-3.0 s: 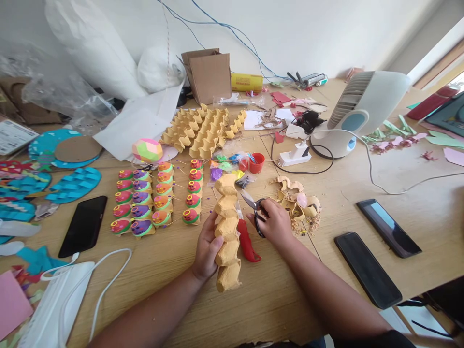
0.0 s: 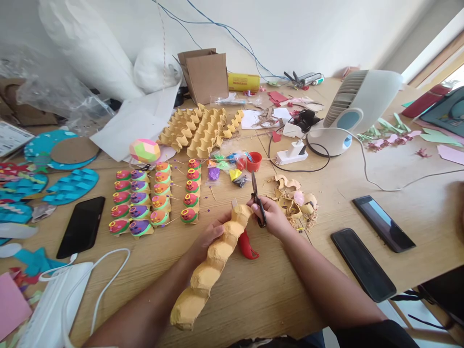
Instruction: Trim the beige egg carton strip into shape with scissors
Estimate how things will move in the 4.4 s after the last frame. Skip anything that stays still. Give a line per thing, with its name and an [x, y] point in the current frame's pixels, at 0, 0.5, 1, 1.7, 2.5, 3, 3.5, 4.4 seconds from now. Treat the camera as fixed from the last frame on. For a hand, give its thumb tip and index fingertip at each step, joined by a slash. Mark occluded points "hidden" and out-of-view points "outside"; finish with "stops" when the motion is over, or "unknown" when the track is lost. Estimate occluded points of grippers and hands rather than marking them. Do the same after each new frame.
beige egg carton strip: [219, 253] [203, 236] [190, 247] [180, 228] [189, 212] [189, 213] [189, 214] [200, 214]
black-handled scissors: [257, 198] [260, 199] [248, 212] [243, 224] [242, 229] [243, 231] [243, 229] [250, 224]
left hand: [226, 227]/[234, 206] [221, 218]/[227, 210] [219, 220]/[223, 219] [217, 226]/[218, 226] [208, 225]/[214, 224] [207, 226]/[214, 225] [211, 227]/[217, 229] [227, 233]/[235, 231]
right hand: [246, 210]/[251, 211] [251, 217]/[252, 215] [240, 226]/[245, 221] [237, 233]/[242, 220] [244, 222]/[249, 220] [246, 221]/[253, 221] [245, 219]/[253, 221] [245, 244]/[245, 234]

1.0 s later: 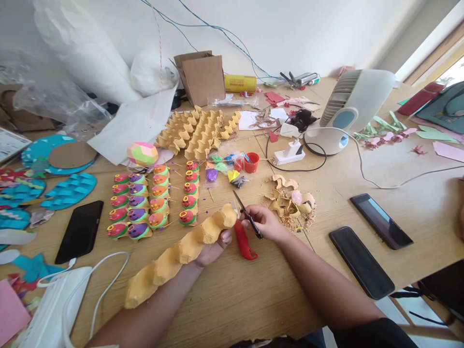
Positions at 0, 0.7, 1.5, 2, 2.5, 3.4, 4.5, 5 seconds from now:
beige egg carton strip: [188, 248] [178, 230] [187, 214] [187, 215] [187, 216] [197, 216] [190, 196] [173, 200]
black-handled scissors: [246, 213] [241, 224] [240, 230] [241, 231] [242, 230] [248, 225] [249, 210] [239, 218]
left hand: [217, 222]/[221, 220] [215, 227]/[216, 227] [206, 227]/[212, 225] [205, 227]/[212, 227] [209, 228]/[215, 231] [225, 234]/[233, 232] [224, 223]/[217, 211] [211, 220]/[202, 206]
right hand: [238, 227]/[243, 222] [236, 234]/[241, 220] [242, 223]/[247, 221] [244, 222]/[251, 221] [243, 219]/[251, 222] [243, 244]/[243, 235] [239, 219]/[246, 213] [241, 227]/[247, 224]

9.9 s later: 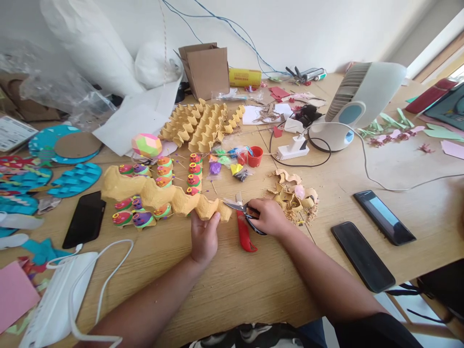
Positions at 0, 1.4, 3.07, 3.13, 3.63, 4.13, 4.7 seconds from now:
beige egg carton strip: [174, 197] [200, 191] hidden hidden [203, 191] stops
black-handled scissors: [244, 209] [245, 216] stops
left hand: [216, 212]/[203, 196] [217, 220]/[220, 206] unknown
right hand: [242, 217]/[253, 217] [243, 226]/[256, 222] [244, 228]/[256, 224] [245, 228]/[256, 224] [245, 227]/[256, 224] [245, 226]/[256, 224] [246, 223]/[256, 223]

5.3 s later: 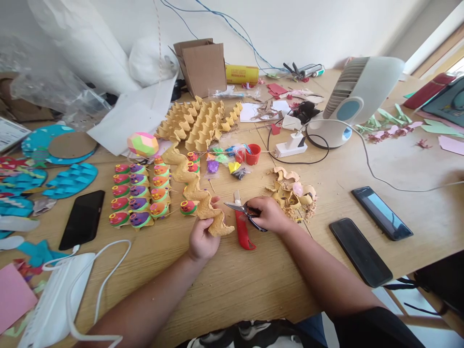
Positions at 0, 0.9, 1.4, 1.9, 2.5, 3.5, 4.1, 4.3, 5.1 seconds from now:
beige egg carton strip: [194, 189] [178, 188] [188, 183] [182, 176] [183, 177] [184, 179] [186, 178] stops
black-handled scissors: [244, 210] [240, 223] [240, 224] [240, 224] [239, 225] [239, 223] stops
left hand: [212, 217]/[216, 203] [201, 215]/[205, 200] [204, 212]/[203, 202] stops
right hand: [241, 217]/[256, 216] [243, 229]/[251, 225] [244, 231]/[251, 227] [245, 229]/[252, 226] [245, 229]/[253, 227] [242, 230]/[250, 226] stops

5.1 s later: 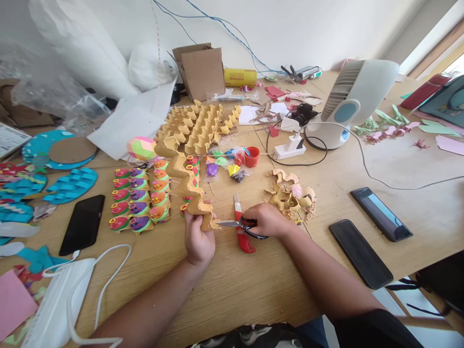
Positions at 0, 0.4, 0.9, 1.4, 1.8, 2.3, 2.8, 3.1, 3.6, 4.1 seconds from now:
beige egg carton strip: [187, 182] [189, 181] [189, 182] [190, 181] [190, 181] [195, 183] [206, 192] [215, 193] stops
black-handled scissors: [239, 223] [238, 225] [238, 225] [238, 226] [239, 225] [241, 219] [247, 207] [245, 209] stops
left hand: [201, 214]/[203, 205] [203, 215]/[205, 205] [204, 214]/[205, 205] [204, 214]/[205, 205] [203, 214]/[205, 206] [206, 214]/[208, 204] [225, 222]/[225, 210] [228, 225]/[231, 213] stops
right hand: [241, 232]/[249, 228] [241, 234]/[251, 229] [240, 235]/[251, 229] [239, 235]/[250, 229] [242, 232]/[251, 229] [239, 226]/[251, 224] [240, 215]/[255, 214] [240, 218]/[253, 216] [239, 221]/[254, 218] [237, 222]/[256, 218]

